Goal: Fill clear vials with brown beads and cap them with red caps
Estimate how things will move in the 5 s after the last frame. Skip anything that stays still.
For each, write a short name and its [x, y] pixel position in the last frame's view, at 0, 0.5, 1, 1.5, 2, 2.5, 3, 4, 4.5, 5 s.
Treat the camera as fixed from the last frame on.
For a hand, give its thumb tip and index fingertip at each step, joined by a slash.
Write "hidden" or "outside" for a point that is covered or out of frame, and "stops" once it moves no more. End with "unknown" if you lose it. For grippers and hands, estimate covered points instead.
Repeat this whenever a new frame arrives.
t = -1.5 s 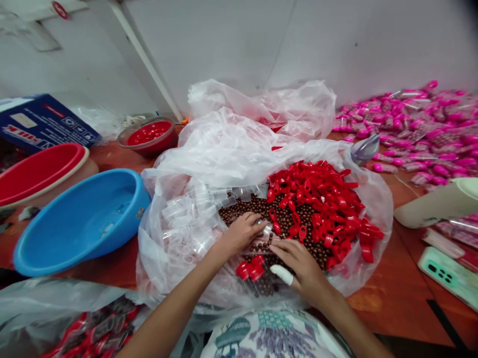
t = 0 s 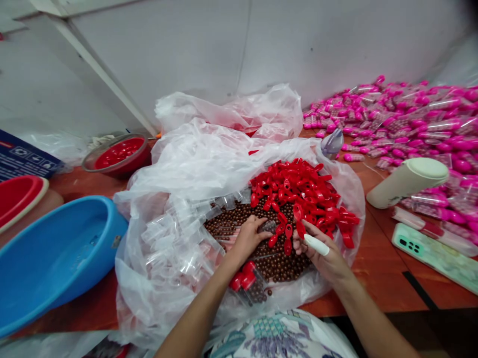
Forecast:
clear vial: [267, 230] [270, 228] [263, 232] [261, 245] [258, 245] [258, 248] [259, 250] [259, 259] [242, 262] [252, 269]
red cap: [300, 225] [303, 233] [287, 230] [280, 234] [281, 234] [280, 243] [274, 235] [263, 244] [257, 246] [264, 251]
left hand: [271, 234]/[270, 221] [272, 230]/[275, 225] [264, 235]/[267, 227] [261, 252]/[264, 238] [258, 252]/[261, 238] [258, 253]/[262, 240] [261, 255]/[265, 241] [263, 253]/[268, 249] [247, 241]/[263, 248] [255, 238]/[273, 268]
right hand: [307, 238]/[299, 221] [307, 243]/[301, 231] [293, 244]/[289, 221] [280, 245]/[274, 232] [283, 251]/[279, 238] [282, 261]/[273, 232] [276, 248]/[272, 229] [268, 269]/[263, 233] [265, 252]/[268, 229] [263, 274]/[264, 242]

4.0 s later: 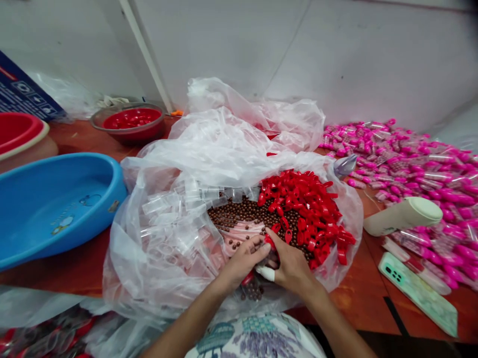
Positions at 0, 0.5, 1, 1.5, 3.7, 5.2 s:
clear vial: [267, 253] [253, 253] [263, 263] [240, 261] hidden hidden
red cap: [269, 241] [262, 241] [269, 247] [243, 246] hidden hidden
left hand: [270, 249]/[273, 246] [255, 234]/[267, 244] [264, 233]/[275, 265] [245, 238]/[252, 235] unknown
right hand: [267, 265]/[269, 230] [270, 248]/[276, 228] [263, 270]/[271, 239] [281, 277]/[279, 251] [259, 292]/[246, 285] [294, 263]/[284, 255]

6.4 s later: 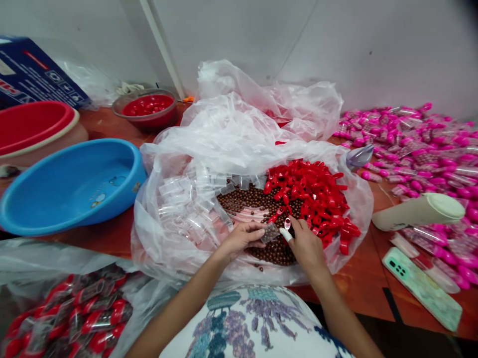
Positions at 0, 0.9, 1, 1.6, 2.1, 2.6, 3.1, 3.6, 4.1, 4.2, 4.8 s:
clear vial: [270, 234] [272, 233] [273, 232] [269, 234] [266, 243] [255, 244] [251, 246] [253, 251] [254, 253] [253, 245] [261, 248]
red cap: [288, 224] [286, 223] [282, 223] [277, 226] [271, 231] [260, 233] [256, 234] [258, 241] [257, 241] [257, 233] [264, 234]
left hand: [266, 233]/[268, 228] [270, 240]/[272, 228] [272, 241]/[272, 229] [269, 242]/[271, 229] [259, 222]/[271, 227] [256, 222]/[266, 222] [251, 221]/[263, 221] [258, 225]/[267, 226] [256, 224]/[266, 225] [252, 218]/[265, 218] [255, 221]/[269, 222]
right hand: [289, 230]/[290, 217] [291, 227]/[286, 215] [288, 228]/[282, 218] [285, 236]/[274, 221] [266, 249]/[269, 228] [281, 240]/[273, 225] [283, 235]/[274, 233] [268, 244]/[258, 236] [263, 247]/[254, 235] [269, 243]/[264, 224] [264, 256]/[269, 223]

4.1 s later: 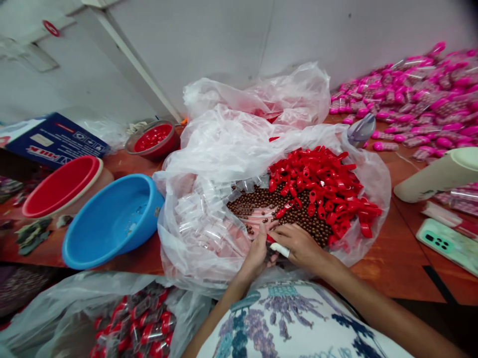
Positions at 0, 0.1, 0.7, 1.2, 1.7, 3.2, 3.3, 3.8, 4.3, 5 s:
red cap: [270, 240] [268, 232] [276, 232] [276, 238] [273, 240] [263, 249] stops
clear vial: hidden hidden hidden hidden hidden [246, 218] [252, 215] [267, 216] [280, 217] [282, 218]
red cap: hidden hidden hidden hidden hidden [301, 209] [303, 212] [289, 244] [288, 249] [300, 227]
left hand: [264, 224]/[277, 223] [258, 219]/[274, 216] [262, 222]/[279, 219] [272, 229]/[280, 223] [268, 230]/[274, 222] [244, 222]/[250, 210] [251, 221]/[257, 208] [260, 219]/[268, 209] [283, 222]/[286, 210] [285, 226]/[283, 209]
right hand: [275, 245]/[264, 236] [280, 240]/[272, 223] [279, 253]/[276, 221] [285, 255]/[272, 233] [278, 260]/[269, 234] [302, 214]/[296, 205] [304, 220]/[301, 209] [298, 241]/[290, 233] [288, 251]/[283, 234] [302, 233]/[299, 218]

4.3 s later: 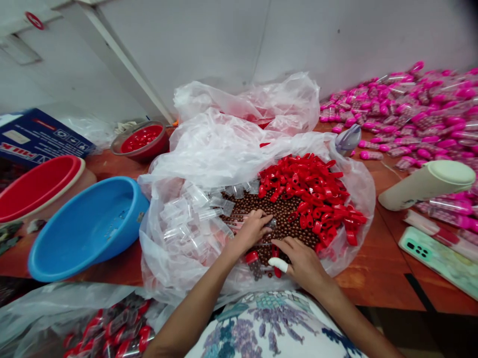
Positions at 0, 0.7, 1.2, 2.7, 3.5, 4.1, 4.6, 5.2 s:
clear vial: [270, 225] [271, 226] [269, 232] [268, 243] [269, 247] [263, 247] [266, 254] [264, 264]
red cap: [276, 259] [289, 235] [285, 225] [277, 236] [271, 235] [270, 236] [268, 240] [263, 250]
left hand: [272, 229]/[276, 217] [274, 234]/[272, 217] [271, 244]/[267, 226] [268, 248]/[270, 234] [267, 250]/[267, 234] [265, 250]/[264, 232] [256, 237]/[266, 228] [255, 243]/[263, 231]
right hand: [276, 260]/[272, 243] [290, 242]/[288, 226] [288, 231]/[286, 217] [287, 241]/[275, 230] [272, 253]/[269, 231] [284, 236]/[282, 223] [267, 262]/[267, 233] [267, 272]/[260, 243]

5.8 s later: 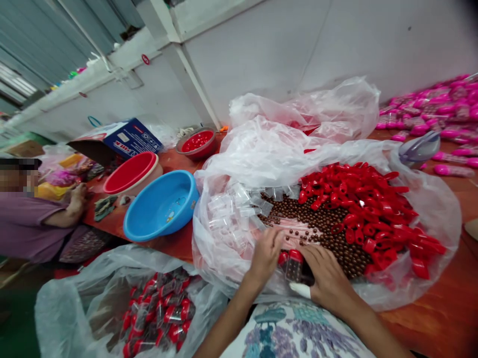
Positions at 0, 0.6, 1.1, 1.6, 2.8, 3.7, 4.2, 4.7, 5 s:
clear vial: hidden [262, 223] [305, 225] [321, 221] [299, 238] [304, 242] [309, 246] [302, 256] [301, 258]
red cap: hidden hidden hidden hidden [319, 228] [310, 231] [311, 230] [305, 240] [303, 244]
left hand: [279, 236]/[283, 229] [268, 228]/[262, 214] [309, 227]/[313, 220] [324, 228]/[329, 214] [307, 248]/[303, 229] [312, 249]/[312, 235] [295, 228]/[307, 229] [301, 231]/[316, 235] [301, 235]/[316, 239]
right hand: [299, 282]/[296, 250] [317, 263]/[304, 250] [349, 268]/[328, 249] [352, 265]/[331, 246] [322, 237]/[321, 224] [322, 245]/[310, 229] [310, 255]/[312, 226] [309, 264]/[306, 237] [307, 266]/[304, 235]

